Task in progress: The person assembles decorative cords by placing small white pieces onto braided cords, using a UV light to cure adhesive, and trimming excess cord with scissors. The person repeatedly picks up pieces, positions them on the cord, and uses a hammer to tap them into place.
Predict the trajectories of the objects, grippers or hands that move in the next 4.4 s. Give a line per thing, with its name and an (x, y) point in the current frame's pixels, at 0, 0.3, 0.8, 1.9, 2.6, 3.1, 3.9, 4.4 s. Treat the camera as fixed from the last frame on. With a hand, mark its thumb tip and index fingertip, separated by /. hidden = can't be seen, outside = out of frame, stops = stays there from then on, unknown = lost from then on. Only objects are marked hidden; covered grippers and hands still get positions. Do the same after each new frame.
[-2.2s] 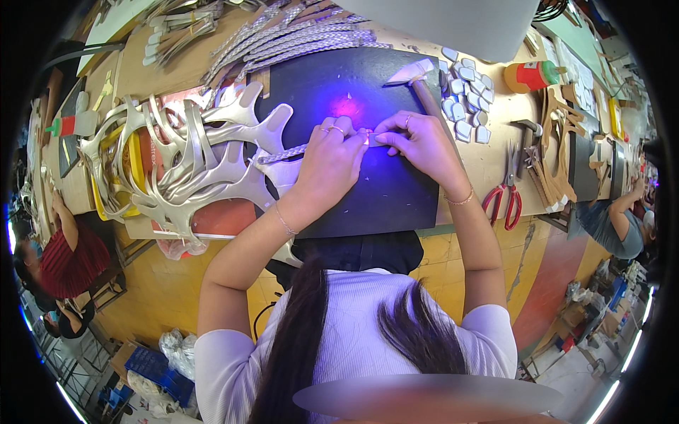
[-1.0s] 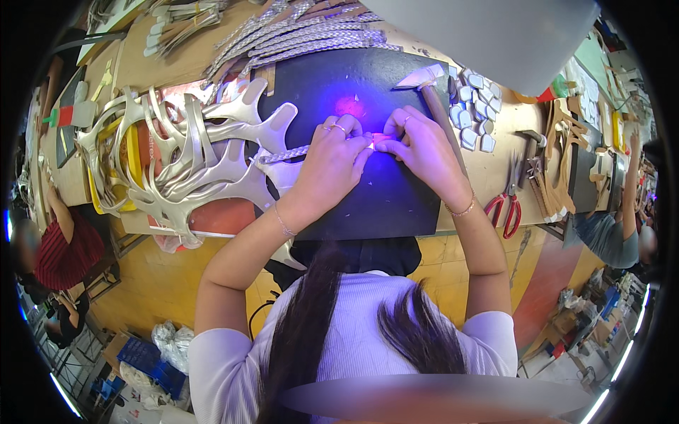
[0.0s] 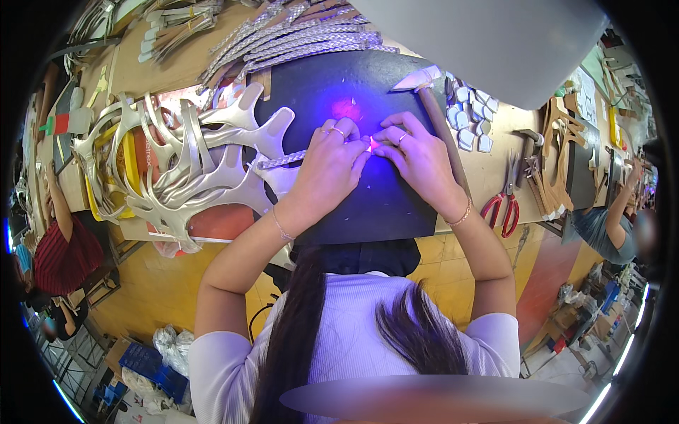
wooden-handled hammer: (435, 112) (435, 112) (435, 112) (411, 163) (422, 164) (407, 174) (406, 160) (413, 153)
silver braided cord: (294, 158) (295, 158) (295, 156) (295, 155) (293, 155) (293, 154) (292, 155) (319, 147)
left hand: (367, 156)/(363, 150) (366, 156)/(365, 146) (367, 154)/(365, 145) (366, 152)/(362, 146) (363, 153)/(362, 144) (362, 152)/(361, 144) (362, 151)/(359, 142) (271, 186)/(300, 158)
right hand: (377, 148)/(382, 139) (382, 153)/(381, 141) (406, 135)/(400, 109) (409, 158)/(404, 124) (408, 172)/(408, 136) (401, 179)/(397, 145) (405, 158)/(400, 124) (409, 153)/(403, 123)

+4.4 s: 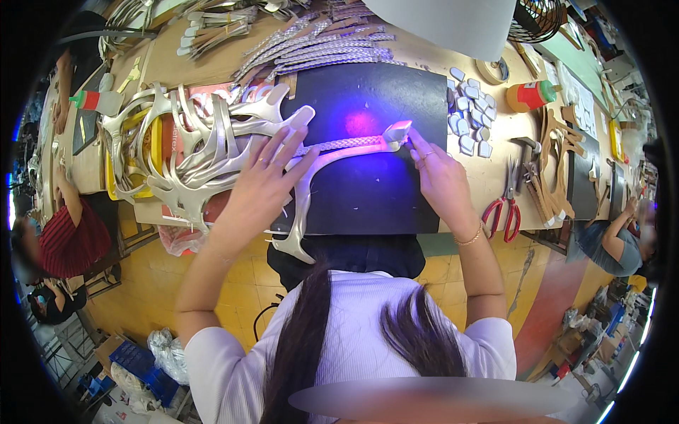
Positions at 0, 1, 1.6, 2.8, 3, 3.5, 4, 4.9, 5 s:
wooden-handled hammer: (418, 155) (446, 176) (431, 172) (445, 161) (445, 163) (447, 169) (447, 169) (450, 161) (448, 157)
silver branched sandal upper: (308, 171) (317, 161) (314, 167) (304, 162) (294, 166) (419, 170) (558, 141) hidden hidden
silver braided cord: (334, 144) (356, 169) (354, 174) (347, 172) (342, 170) hidden hidden hidden hidden
small white end tab: (390, 145) (406, 142) (403, 146) (397, 146) (393, 143) hidden hidden hidden hidden
silver branched sandal upper: (217, 184) (217, 184) (217, 184) (217, 184) (217, 184) (217, 184) (217, 184) (236, 187) (236, 180)
left hand: (288, 177)/(317, 152) (314, 156)/(324, 151) (311, 160)/(321, 155) (301, 161)/(310, 154) (290, 164)/(300, 155) (394, 225)/(400, 208) (322, 186)/(322, 157) (191, 199)/(179, 202) (190, 188)/(181, 200)
right hand: (414, 153)/(409, 127) (441, 177)/(444, 149) (429, 172)/(429, 140) (433, 163)/(435, 134) (430, 157)/(432, 133) (416, 193)/(420, 183) (551, 138)/(553, 141) (455, 154)/(458, 136) (439, 153)/(441, 135)

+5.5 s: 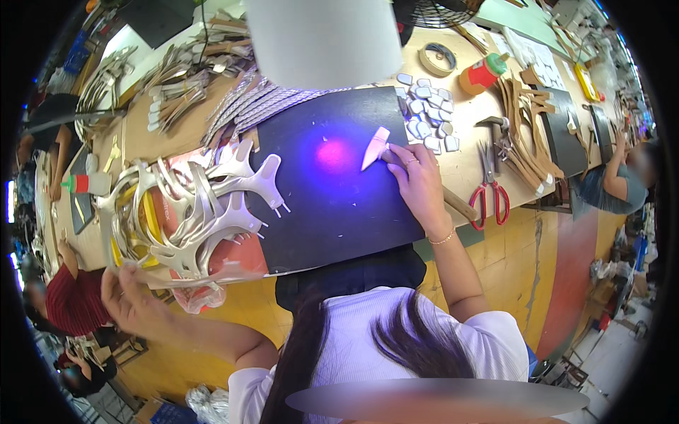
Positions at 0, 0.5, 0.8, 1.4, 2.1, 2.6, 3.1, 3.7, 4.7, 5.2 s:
wooden-handled hammer: (406, 171) (405, 161) (406, 157) (405, 146) stops
red-handled scissors: (489, 184) (489, 184) (489, 184) (489, 184) (489, 184) (489, 184) (489, 184) (487, 184) (504, 192) (420, 241)
silver branched sandal upper: (180, 282) (293, 196) (285, 190) (291, 184) (286, 188) (288, 188) (289, 187) (295, 191) stops
silver braided cord: hidden hidden hidden hidden (277, 117) (302, 150) (307, 159) (304, 158) (371, 230) (397, 250)
left hand: (124, 268)/(115, 263) (320, 170)/(320, 157) (321, 176)/(333, 152) (353, 172)/(348, 150) (361, 188)/(350, 159) (360, 188)/(349, 160) (360, 188)/(350, 159) (346, 154)/(339, 148) (379, 187)/(369, 172) (407, 209)/(397, 194)
right hand: (393, 165)/(393, 146) (390, 155)/(393, 135) (392, 150)/(398, 132) (358, 117)/(359, 103) (321, 109)/(320, 103) (341, 147)/(337, 140) (345, 143)/(338, 141) (486, 168)/(493, 164) (495, 203)/(511, 187) (430, 290)/(401, 225)

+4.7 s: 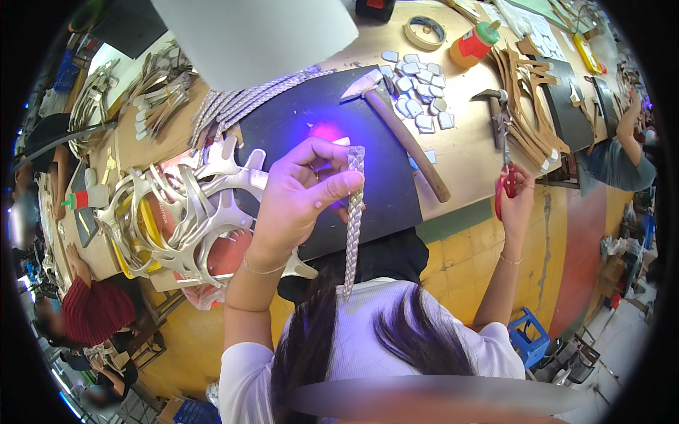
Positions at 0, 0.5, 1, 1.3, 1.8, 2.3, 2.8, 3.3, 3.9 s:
red-handled scissors: (506, 170) (413, 229) (412, 227) (414, 227) (434, 223) (441, 237) (439, 238) (444, 231) (483, 155)
silver braided cord: (353, 223) (383, 242) (388, 243) (391, 243) (383, 235) (361, 205) (360, 203) (373, 210) (297, 140)
left hand: (358, 177)/(348, 160) (392, 198)/(380, 182) (395, 197)/(385, 184) (398, 196)/(386, 184) (400, 195)/(396, 181) (380, 217)/(361, 185) (380, 215)/(357, 180) (377, 213)/(351, 180) (324, 137)/(321, 126)
right hand: (497, 181)/(514, 163) (422, 284)/(394, 212) (406, 280)/(400, 211) (420, 276)/(402, 213) (433, 268)/(416, 204) (453, 288)/(430, 229) (443, 293)/(432, 229) (435, 279)/(443, 218) (477, 168)/(495, 153)

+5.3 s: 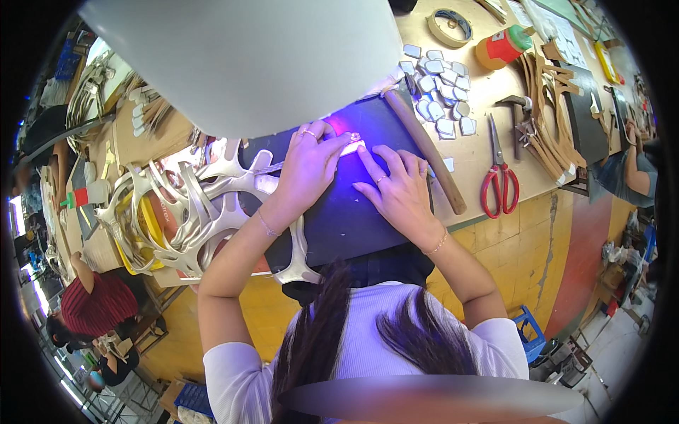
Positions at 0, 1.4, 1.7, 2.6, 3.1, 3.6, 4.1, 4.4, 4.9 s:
silver branched sandal upper: (276, 188) (271, 187) (273, 186) (289, 186) (274, 193) stops
small white end tab: (448, 164) (448, 164) (448, 164) (452, 165) (454, 165) (409, 154) (389, 139) (391, 136) (373, 141)
left hand: (341, 149)/(349, 135) (343, 151)/(351, 137) (343, 150)/(353, 137) (348, 153)/(348, 140) (353, 153)/(351, 141) stops
right hand: (359, 187)/(361, 150) (366, 184)/(363, 153) (366, 183)/(364, 152) (413, 163)/(414, 145) (456, 167)/(466, 164) (401, 161)/(421, 152) (394, 132)/(393, 124) (397, 131)/(396, 127) (372, 136)/(375, 134)

